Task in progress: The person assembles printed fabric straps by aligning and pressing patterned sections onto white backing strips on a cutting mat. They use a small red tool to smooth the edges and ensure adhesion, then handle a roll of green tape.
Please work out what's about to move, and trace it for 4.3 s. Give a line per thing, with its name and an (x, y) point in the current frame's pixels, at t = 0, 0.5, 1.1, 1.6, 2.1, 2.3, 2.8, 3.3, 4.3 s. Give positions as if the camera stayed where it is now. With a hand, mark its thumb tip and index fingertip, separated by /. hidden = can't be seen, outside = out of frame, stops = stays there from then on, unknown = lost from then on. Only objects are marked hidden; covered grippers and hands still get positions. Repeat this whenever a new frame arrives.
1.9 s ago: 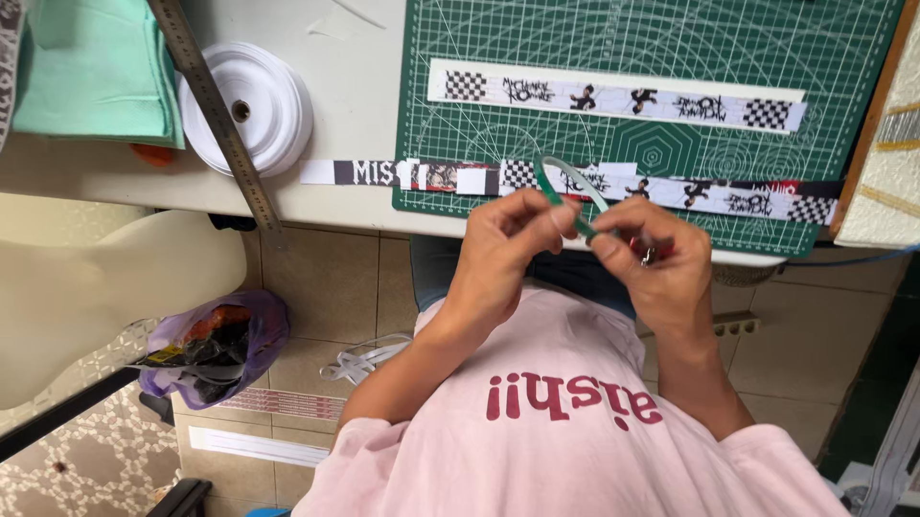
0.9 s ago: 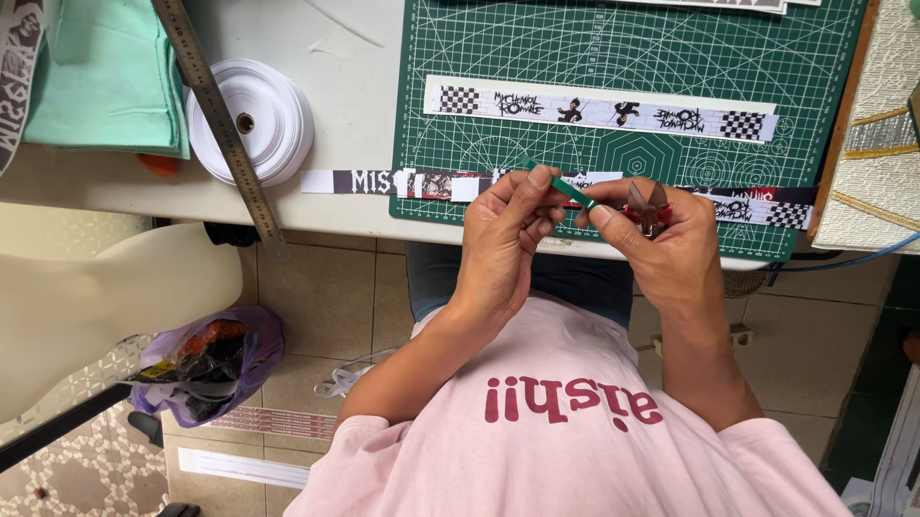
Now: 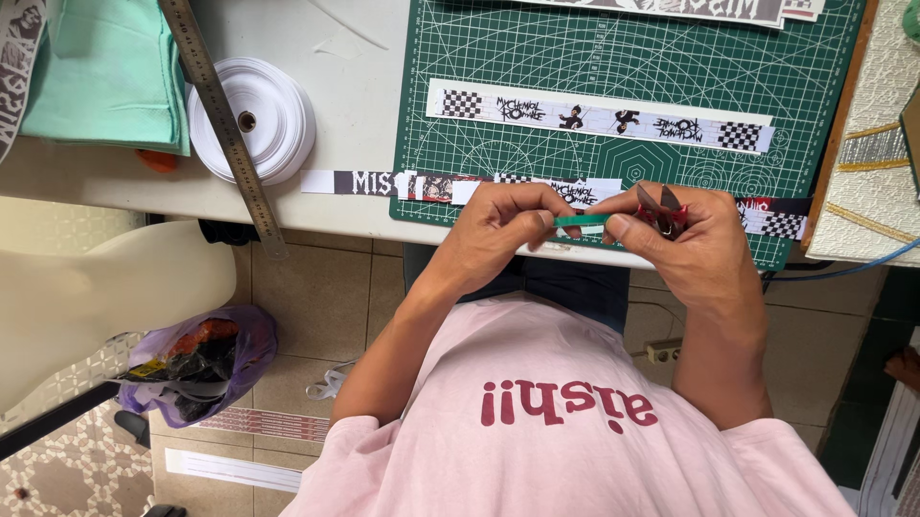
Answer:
green tape roll: (578, 223) (570, 221) (568, 216) (575, 214) (573, 214) (570, 216) (562, 220) (560, 221) (552, 164)
red thread snips: (661, 213) (630, 201) (624, 198) (628, 194) (631, 195) (626, 198) (627, 205) (623, 198) (646, 230)
left hand: (552, 215)/(572, 225) (548, 220)/(563, 217) (555, 212)/(558, 219) (568, 205)/(570, 224) (566, 207)/(570, 226) (562, 207)/(566, 225) (565, 229)/(557, 233) (560, 222)/(558, 234) (586, 217)/(595, 185)
right hand: (609, 223)/(600, 210) (602, 228)/(594, 219) (590, 220)/(589, 214) (592, 213)/(591, 208) (587, 215)/(586, 208) (592, 218)/(582, 210) (596, 231)/(608, 232) (588, 222)/(590, 221) (588, 204)/(604, 188)

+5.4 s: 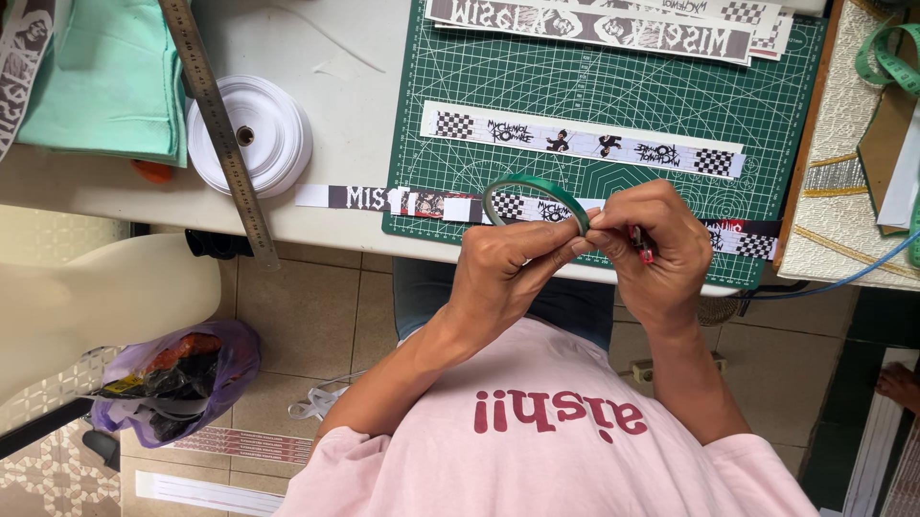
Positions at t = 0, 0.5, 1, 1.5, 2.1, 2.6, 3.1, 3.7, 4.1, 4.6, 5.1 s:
green tape roll: (535, 210) (537, 209) (534, 214) (547, 199) (544, 201) (544, 206) (553, 203) (556, 205) (548, 210) (547, 209) (557, 201)
red thread snips: (641, 246) (648, 252) (646, 257) (664, 247) (654, 244) (661, 252) (673, 251) (677, 263) (663, 262) (662, 257) (678, 256)
left hand: (585, 247)/(595, 225) (587, 248)/(596, 224) (587, 244)/(588, 232) (599, 237)/(600, 221) (594, 236)/(597, 222) (597, 240)/(604, 227) (608, 245)/(614, 229) (612, 247)/(621, 230) (603, 245)/(612, 231) (605, 245)/(615, 233) (613, 244)/(611, 229)
right hand: (584, 232)/(601, 220) (587, 232)/(604, 218) (590, 227)/(612, 222) (601, 220)/(621, 208) (596, 221)/(613, 209) (596, 227)/(614, 215) (604, 233)/(625, 216) (608, 229)/(628, 219) (602, 229)/(622, 222) (599, 231)/(621, 223) (615, 226)/(631, 208)

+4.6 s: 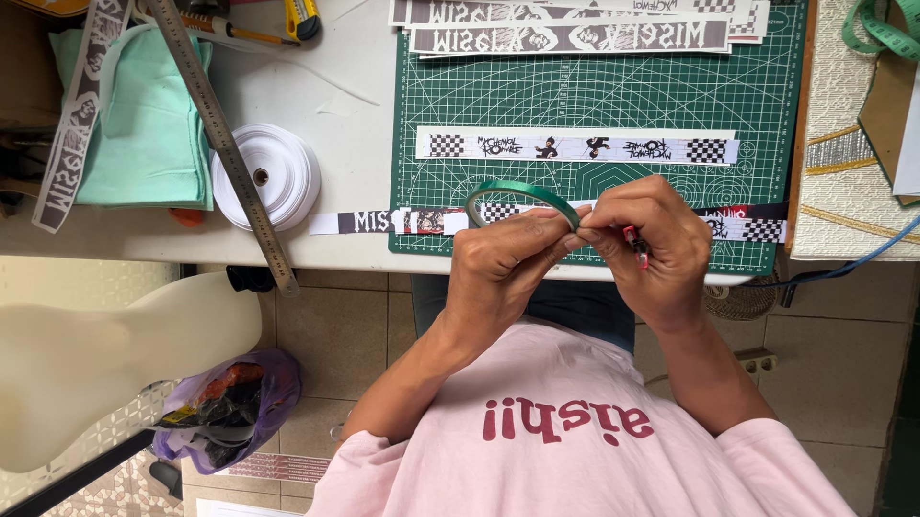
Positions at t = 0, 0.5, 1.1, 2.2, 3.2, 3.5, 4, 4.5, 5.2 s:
green tape roll: (522, 211) (529, 203) (527, 205) (528, 200) (539, 200) stops
red thread snips: (635, 247) (649, 244) (631, 257) (663, 226) (666, 232) stops
left hand: (578, 240)/(586, 228) (584, 237)/(581, 223) (579, 236)/(581, 209) (585, 239)/(584, 207) (590, 244)/(596, 206) stops
right hand: (574, 228)/(593, 218) (587, 221)/(600, 203) (598, 208)/(608, 200) (609, 216)/(623, 200) (604, 220)/(617, 210) (606, 222)/(617, 213) (608, 220)/(620, 212) (608, 220)/(623, 212) (603, 219)/(616, 209)

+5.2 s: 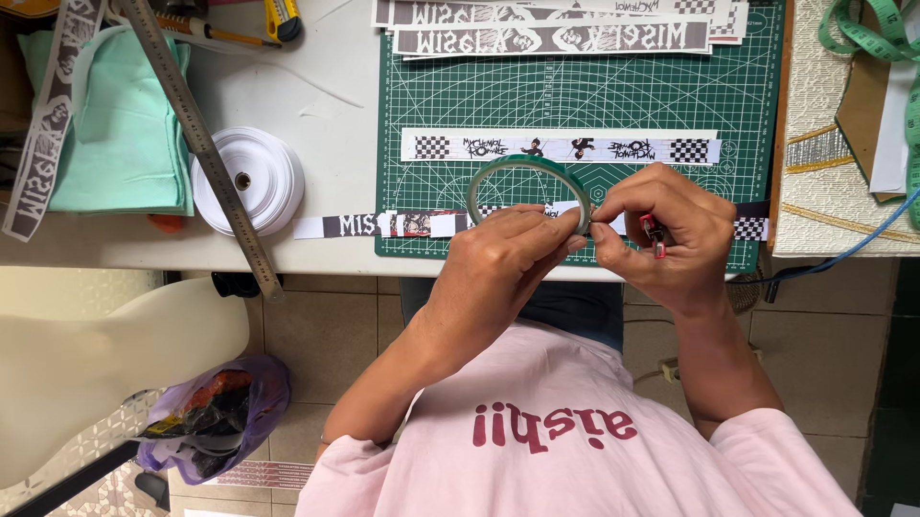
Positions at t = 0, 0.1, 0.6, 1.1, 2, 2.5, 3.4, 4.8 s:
green tape roll: (528, 203) (527, 202) (529, 207) (529, 206) (532, 197) (525, 190) (559, 221) (537, 294)
red thread snips: (653, 236) (652, 235) (652, 238) (650, 242) (658, 234) (646, 236) (658, 229) (643, 214)
left hand: (577, 248)/(581, 208) (576, 248)/(581, 209) (574, 249)/(586, 209) (574, 251)/(587, 209) (578, 239)/(584, 207) (572, 225)/(588, 199) (589, 282)/(573, 194) (559, 341)/(584, 218)
right hand: (592, 222)/(604, 212) (592, 222)/(604, 213) (598, 223)/(608, 214) (594, 222)/(608, 214) (602, 216)/(616, 211) (584, 216)/(592, 185) (598, 198)/(619, 197) (586, 223)/(591, 202)

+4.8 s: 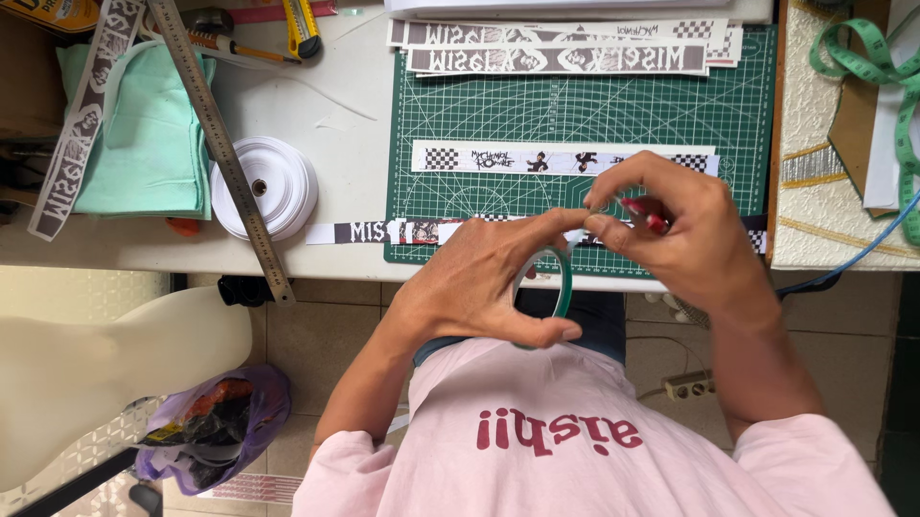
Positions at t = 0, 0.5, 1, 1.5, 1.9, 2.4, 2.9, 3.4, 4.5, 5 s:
green tape roll: (543, 292) (517, 294) (526, 299) (529, 299) (529, 298) (531, 282) (543, 276) (540, 277) (537, 284) (535, 284)
red thread snips: (645, 215) (633, 228) (587, 243) (580, 244) (580, 244) (623, 217) (635, 216) (652, 211) (578, 232) (573, 230)
left hand: (564, 337)/(589, 220) (540, 328)/(563, 206) (543, 343)/(571, 215) (545, 345)/(574, 217) (545, 344)/(574, 220) (552, 336)/(562, 197) (570, 330)/(564, 202) (578, 325)/(573, 216) (557, 312)/(564, 204) (554, 312)/(564, 204)
right hand: (591, 224)/(595, 204) (654, 194)/(598, 238) (612, 234)/(558, 244) (590, 247)/(552, 234) (584, 246)/(554, 236) (629, 230)/(587, 229) (579, 235)/(579, 226) (590, 225)/(594, 221) (591, 225)/(576, 253) (583, 230)/(573, 255)

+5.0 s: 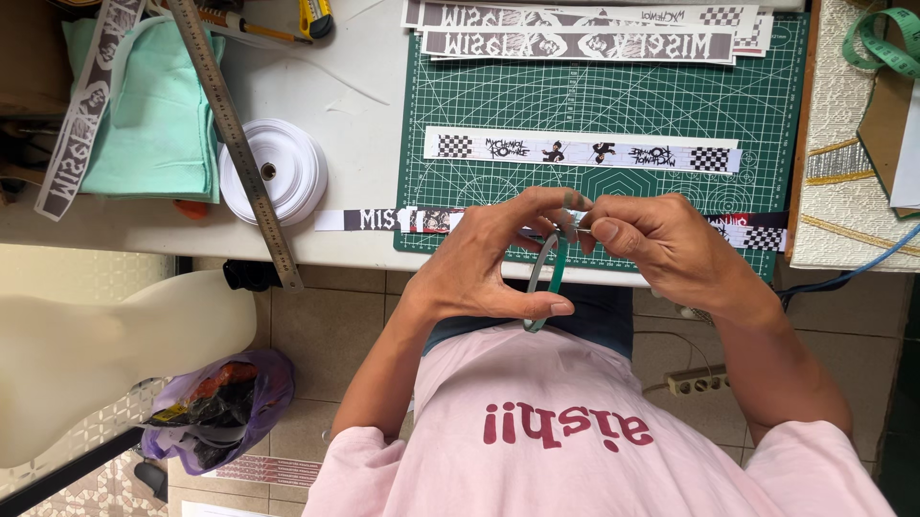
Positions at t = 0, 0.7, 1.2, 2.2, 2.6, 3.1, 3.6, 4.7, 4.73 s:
green tape roll: (546, 280) (548, 248) (537, 215) (557, 248) (555, 258) (555, 260) (556, 267) (548, 272) (548, 272)
red thread snips: (586, 225) (631, 201) (639, 229) (646, 223) (653, 209) (650, 202) (631, 190) (579, 234) (580, 235)
left hand: (566, 310)/(579, 199) (572, 301)/(565, 175) (576, 254)/(563, 176) (586, 294)/(565, 188) (582, 301)/(573, 204) (580, 307)/(577, 210) (575, 320)/(583, 225) (556, 312)/(565, 216) (556, 312)/(566, 216)
right hand: (599, 227)/(585, 251) (631, 226)/(590, 214) (576, 243)/(578, 191) (591, 217)/(599, 210) (597, 213)/(602, 209) (592, 211)/(597, 206) (595, 222)/(587, 217) (584, 242)/(581, 251) (585, 242)/(582, 252)

